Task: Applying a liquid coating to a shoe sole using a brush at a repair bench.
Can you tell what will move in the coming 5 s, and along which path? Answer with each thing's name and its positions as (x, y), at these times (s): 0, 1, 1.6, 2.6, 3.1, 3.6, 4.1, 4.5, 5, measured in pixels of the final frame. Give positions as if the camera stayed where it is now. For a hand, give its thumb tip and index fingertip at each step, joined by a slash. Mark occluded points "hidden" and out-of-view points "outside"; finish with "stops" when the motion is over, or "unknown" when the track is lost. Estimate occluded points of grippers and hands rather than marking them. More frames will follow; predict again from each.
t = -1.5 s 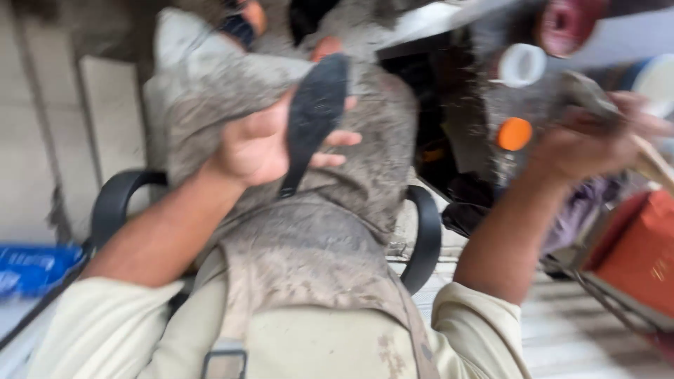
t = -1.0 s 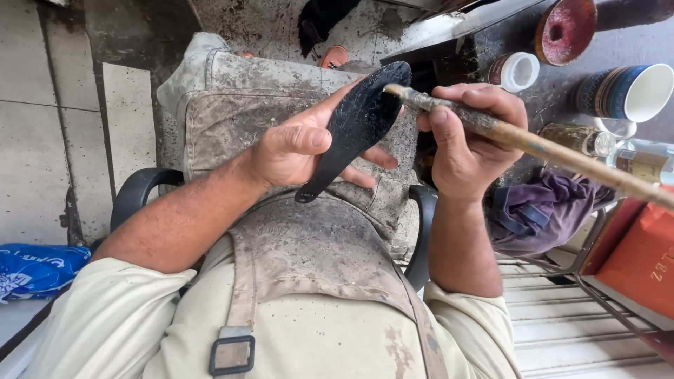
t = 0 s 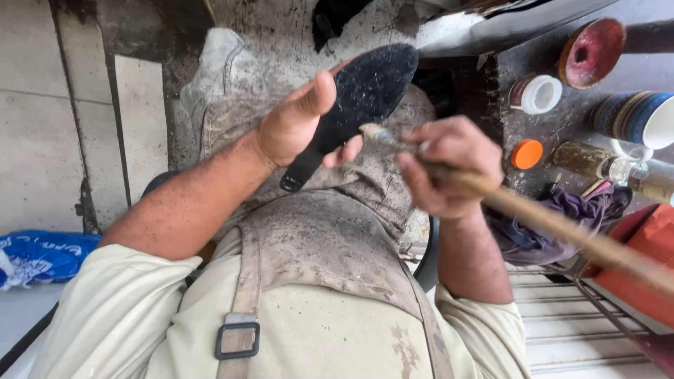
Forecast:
small black shoe sole: (358, 105) (357, 139) (355, 122) hidden hidden outside hidden hidden hidden
small black shoe sole: hidden hidden hidden hidden outside outside outside (357, 69) (325, 87)
long wooden-handled brush: (516, 205) (495, 167) (555, 121) (491, 188) (500, 200) (484, 223) (648, 246) (663, 160) (652, 177)
left hand: (328, 84)/(383, 107) (316, 83)/(381, 145) (297, 86)/(377, 107) unknown
right hand: (406, 153)/(423, 155) (391, 132)/(411, 132) (469, 69)/(495, 73) (444, 166)/(461, 173) (438, 174)/(449, 172) (425, 180)/(434, 179) (583, 173)/(600, 171) (562, 105)/(576, 101) (587, 119)/(607, 123)

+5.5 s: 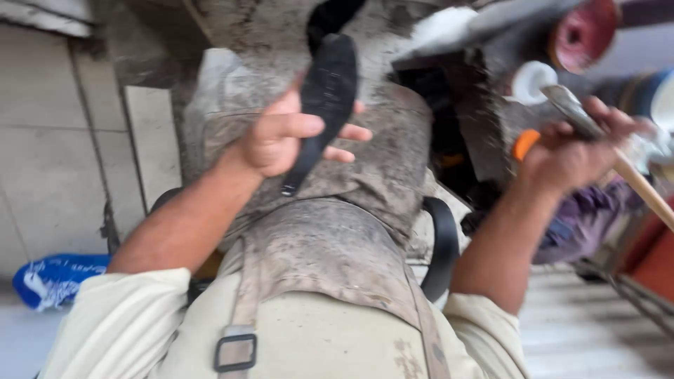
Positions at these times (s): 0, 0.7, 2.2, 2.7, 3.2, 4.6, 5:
small black shoe sole: (325, 105) (345, 129) (341, 130) (341, 139) (344, 135) (332, 109) (357, 112)
long wooden-handled brush: (616, 158) (520, 149) (510, 141) (513, 107) (560, 145) (623, 145) (507, 127)
left hand: (319, 130)/(334, 69) (353, 167)/(373, 89) (326, 118)/(367, 90) (314, 129)/(374, 100) (327, 115)/(368, 98) (265, 92)/(355, 69) (272, 81)/(387, 59)
right hand: (645, 130)/(611, 117) (426, 117)/(464, 113) (416, 115)/(432, 123) (430, 80)/(457, 79) (469, 91)/(480, 99) (653, 129)/(624, 116) (411, 111)/(446, 95)

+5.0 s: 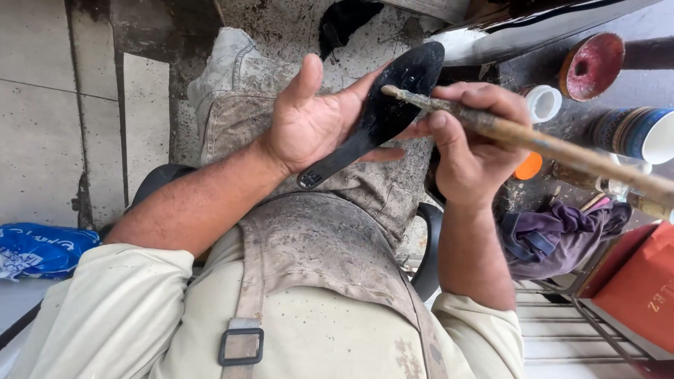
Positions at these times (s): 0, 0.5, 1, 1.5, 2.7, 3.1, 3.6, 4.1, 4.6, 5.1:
small black shoe sole: (386, 107) (394, 113) (390, 122) (389, 95) (380, 97) (369, 95) (363, 66) (366, 32) (374, 36) (382, 47)
long wooden-handled brush: (532, 140) (554, 137) (581, 105) (492, 176) (487, 164) (479, 198) (471, 242) (460, 251) (461, 262) (495, 241)
left hand: (312, 62)/(416, 62) (307, 59)/(419, 68) (295, 74)/(413, 80) (286, 47)/(401, 44) (335, 59)/(371, 31) (350, 65)/(372, 68) (347, 25)/(385, 25) outside outside (355, 0)/outside
right hand: (439, 113)/(476, 102) (470, 92)/(501, 92) (507, 60)/(539, 69) (402, 149)/(415, 155) (411, 128)/(434, 130) (392, 139)/(401, 146) (377, 183)/(395, 187) (378, 193)/(391, 199) (361, 195)/(371, 209) (382, 199)/(398, 198)

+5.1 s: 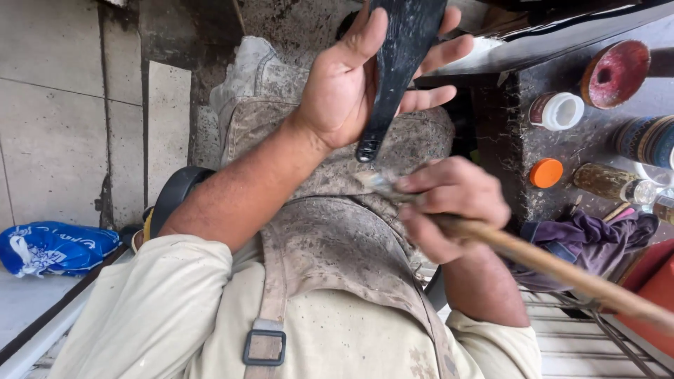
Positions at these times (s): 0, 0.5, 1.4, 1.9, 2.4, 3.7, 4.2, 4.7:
small black shoe sole: (400, 58) (405, 91) outside hidden hidden outside stops
long wooden-handled brush: (516, 251) (547, 172) (525, 203) (603, 251) (570, 172) (598, 138) stops
orange jar lid: (546, 173) (546, 173) (546, 173) (546, 173) (546, 173) (553, 92) (502, 105) (459, 182)
small white jar with dark red label: (557, 112) (557, 112) (557, 112) (557, 112) (557, 112) (537, 101) (485, 118) (413, 160)
left hand: (378, 15)/(437, 8) (361, 64)/(428, 81) outside outside (232, 9)/(175, 39) (285, 99)/(269, 65) (354, 128)/(329, 45) (402, 201)/(412, 113)
right hand: (402, 207)/(418, 206) (451, 134)/(484, 126) (479, 180)/(502, 177) (491, 207)/(496, 216) (528, 212)/(539, 211) (522, 96)/(553, 86) (472, 110)/(487, 106) (423, 211)/(445, 191)

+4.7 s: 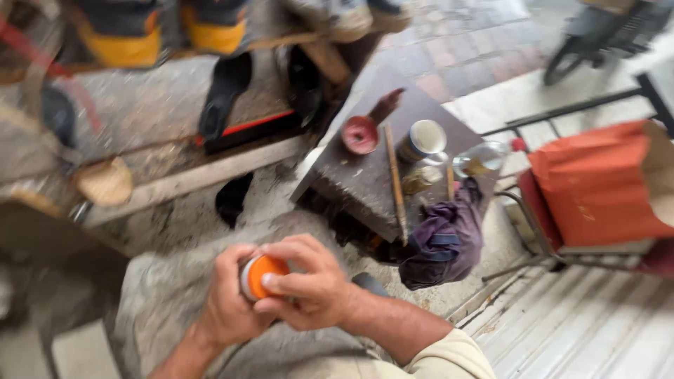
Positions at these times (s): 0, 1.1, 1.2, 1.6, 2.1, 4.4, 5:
orange jar lid: (268, 277) (278, 281) (293, 266) (377, 186) stops
small white jar with dark red label: (253, 280) (273, 288) (287, 273) (371, 190) stops
left hand: (281, 309)/(245, 249) (296, 320)/(277, 249) (298, 313)/(274, 235) (249, 147)/(233, 123) (214, 111)/(221, 114) (63, 255)/outside (122, 201)/(93, 205)
right hand: (261, 311)/(268, 287) (279, 299)/(269, 272) (293, 270)/(292, 254) (365, 186)/(385, 181) (376, 195)/(390, 193) (306, 284)/(309, 260) (286, 291)/(291, 242)

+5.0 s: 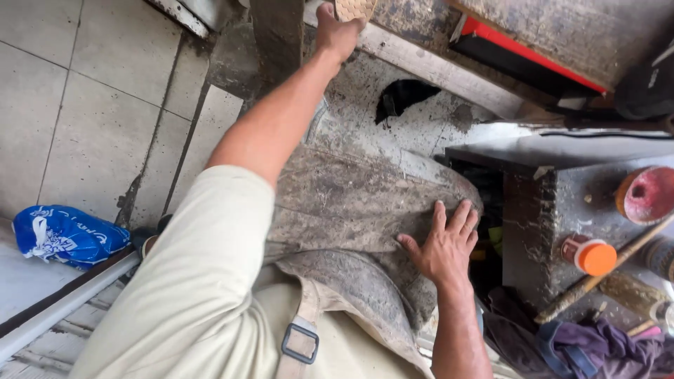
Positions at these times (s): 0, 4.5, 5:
right hand: (400, 236)/(441, 204) (418, 232)/(443, 204) (415, 233)/(440, 207)

